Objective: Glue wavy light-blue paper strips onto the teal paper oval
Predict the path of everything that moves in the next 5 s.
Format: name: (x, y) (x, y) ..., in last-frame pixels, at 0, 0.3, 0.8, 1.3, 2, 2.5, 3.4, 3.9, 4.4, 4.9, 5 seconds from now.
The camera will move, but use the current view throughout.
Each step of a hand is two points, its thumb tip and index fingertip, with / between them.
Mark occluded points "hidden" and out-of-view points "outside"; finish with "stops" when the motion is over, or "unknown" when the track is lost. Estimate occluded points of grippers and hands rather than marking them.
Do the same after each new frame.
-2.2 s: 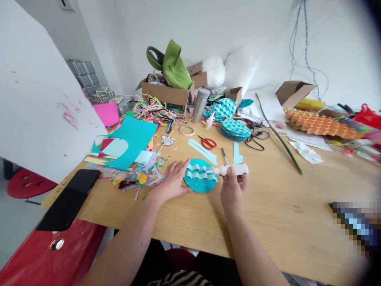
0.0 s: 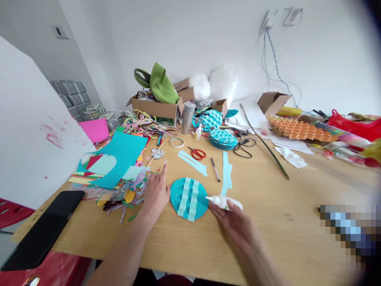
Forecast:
white glue bottle: (226, 203) (225, 200) (219, 216) (219, 179) (207, 182) (205, 186) (202, 187) stops
teal paper oval with wavy strips: (189, 199) (188, 198) (183, 199) (185, 198) (185, 186) stops
left hand: (166, 185)/(167, 164) (165, 180)/(164, 167) (169, 173)/(164, 162) (177, 222)/(181, 177) (178, 194)/(179, 191) (174, 207)/(184, 205) (173, 207)/(186, 203) (173, 208)/(185, 204) (180, 208)/(185, 204) stops
right hand: (228, 199)/(223, 197) (226, 196)/(222, 196) (223, 214)/(217, 211) (219, 177)/(217, 175) (204, 179)/(207, 182) (198, 186)/(201, 188) (195, 190)/(199, 188) stops

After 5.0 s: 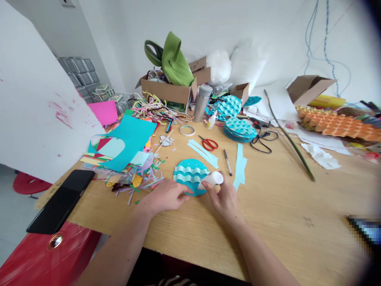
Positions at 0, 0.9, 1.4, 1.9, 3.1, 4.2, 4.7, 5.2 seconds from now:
white glue bottle: (212, 180) (212, 179) (214, 179) (214, 180) (200, 177) stops
left hand: (187, 197)/(193, 194) (187, 197)/(193, 194) (187, 197)/(193, 194) (187, 198)/(193, 194) (183, 192)/(184, 161) stops
right hand: (204, 182)/(209, 181) (204, 182)/(207, 182) (206, 181)/(209, 180) (205, 182)/(208, 180) (193, 180)/(199, 181) stops

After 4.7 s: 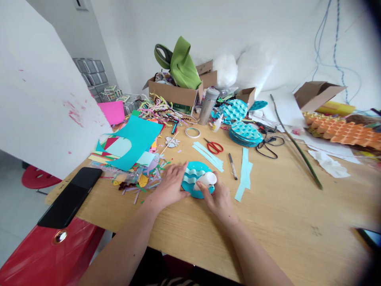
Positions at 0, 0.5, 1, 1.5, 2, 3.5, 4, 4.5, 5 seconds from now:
white glue bottle: (206, 180) (206, 180) (212, 179) (208, 180) (199, 180) (197, 180) (197, 180) (229, 182) (234, 187)
right hand: (200, 183)/(205, 184) (199, 182)/(205, 184) (204, 180)/(209, 182) (200, 182)/(206, 183) (192, 182)/(198, 181) (191, 182)/(196, 180) (191, 183)/(196, 181) (221, 181)/(225, 182) (225, 186)/(232, 190)

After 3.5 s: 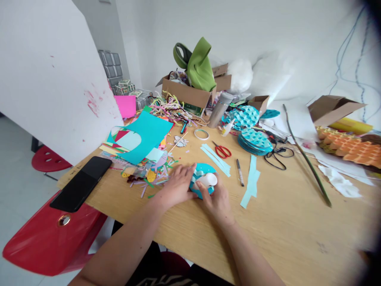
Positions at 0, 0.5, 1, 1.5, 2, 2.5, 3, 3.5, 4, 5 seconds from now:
white glue bottle: (206, 181) (206, 181) (242, 187) (249, 193) (244, 192) (243, 192) (244, 192) (246, 193) (248, 193) (285, 199)
left hand: (196, 194)/(198, 165) (196, 194)/(198, 165) (194, 194)/(197, 165) (196, 193)/(198, 166) (196, 193)/(198, 165) (196, 194)/(196, 165) (197, 193)/(197, 165) (197, 193)/(197, 165) (196, 193)/(197, 165) (200, 178)/(196, 160)
right hand: (200, 183)/(205, 182) (200, 183)/(205, 182) (231, 185)/(234, 187) (235, 190)/(240, 196) (231, 191)/(237, 195) (230, 191)/(235, 195) (231, 191)/(237, 196) (232, 191)/(238, 196) (234, 191)/(240, 194) (287, 192)/(274, 190)

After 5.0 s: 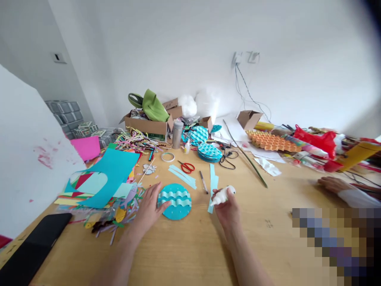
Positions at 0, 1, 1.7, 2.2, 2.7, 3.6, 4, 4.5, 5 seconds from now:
white glue bottle: (223, 195) (226, 188) (236, 191) (233, 190) (237, 195) stops
light-blue paper strip: hidden hidden hidden hidden (179, 174) (172, 198) (177, 203) (178, 204) (175, 207)
left hand: (167, 200)/(162, 184) (161, 194)/(159, 184) (156, 190)/(156, 184) (156, 191)/(156, 183) (155, 189)/(155, 183) (160, 191)/(157, 189) (162, 195)/(158, 198) (163, 200)/(161, 202) (162, 208)/(158, 211)
right hand: (227, 189)/(223, 190) (222, 190)/(224, 187) (231, 192)/(235, 192) (224, 187)/(228, 185) (186, 176)/(187, 177) (180, 202)/(185, 203) (185, 210)/(183, 208) (184, 213)/(186, 214) (179, 210)/(184, 215)

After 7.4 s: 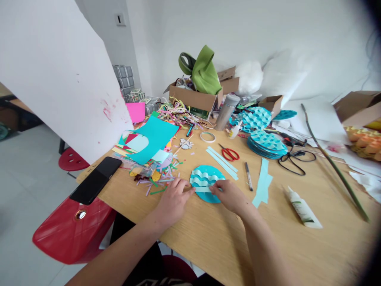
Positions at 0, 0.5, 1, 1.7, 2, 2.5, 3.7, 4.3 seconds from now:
left hand: (184, 196)/(198, 190) (189, 196)/(196, 190) (193, 198)/(195, 198) (191, 196)/(198, 191) (193, 196)/(198, 192) (202, 193)/(199, 192) (192, 191)/(199, 191) (194, 192)/(199, 192)
right hand: (211, 186)/(214, 196) (211, 187)/(214, 197) (209, 187)/(212, 197) (210, 187)/(211, 195) (210, 186)/(210, 195) (211, 186)/(211, 196) (209, 189)/(209, 190) (208, 189)/(210, 191)

